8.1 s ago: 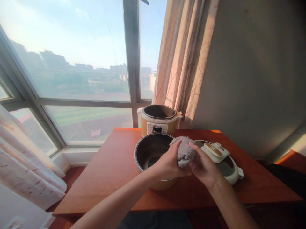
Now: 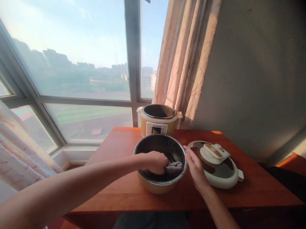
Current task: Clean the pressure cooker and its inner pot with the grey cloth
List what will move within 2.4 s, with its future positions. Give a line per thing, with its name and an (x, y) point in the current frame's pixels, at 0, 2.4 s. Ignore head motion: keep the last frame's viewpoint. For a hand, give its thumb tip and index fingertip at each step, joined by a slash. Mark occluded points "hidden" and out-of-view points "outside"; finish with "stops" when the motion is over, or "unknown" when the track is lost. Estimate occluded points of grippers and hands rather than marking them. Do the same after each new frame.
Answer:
grey cloth: (173, 168) (165, 175)
left hand: (162, 172)/(162, 170) (153, 178)/(154, 178)

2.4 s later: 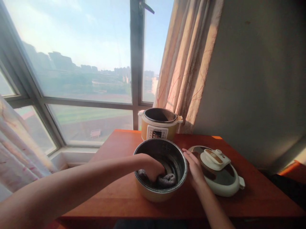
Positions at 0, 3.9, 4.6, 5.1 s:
grey cloth: (164, 180) (165, 168) (168, 174) (172, 180)
left hand: (152, 182)/(154, 183) (168, 163)/(172, 162) unknown
right hand: (183, 152)/(182, 150) (185, 173)/(186, 182) (186, 161)/(185, 168) (184, 157)/(183, 164)

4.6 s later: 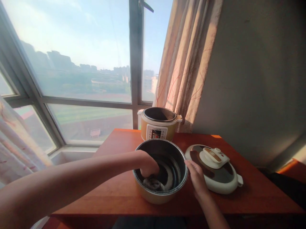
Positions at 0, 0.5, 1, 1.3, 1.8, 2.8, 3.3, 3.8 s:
grey cloth: (168, 173) (171, 178) (166, 168) (179, 168) (154, 180) hidden hidden hidden
right hand: (185, 159)/(185, 166) (183, 156)/(182, 162) (188, 172)/(186, 181) (183, 175)/(183, 182) (188, 163)/(191, 171) stops

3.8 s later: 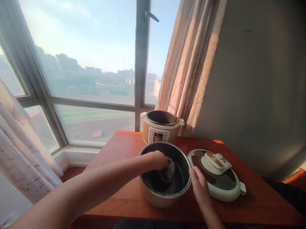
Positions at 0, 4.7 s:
inner pot with black lining: (164, 174) (145, 154)
right hand: (189, 167)/(191, 176) (157, 178)/(156, 163)

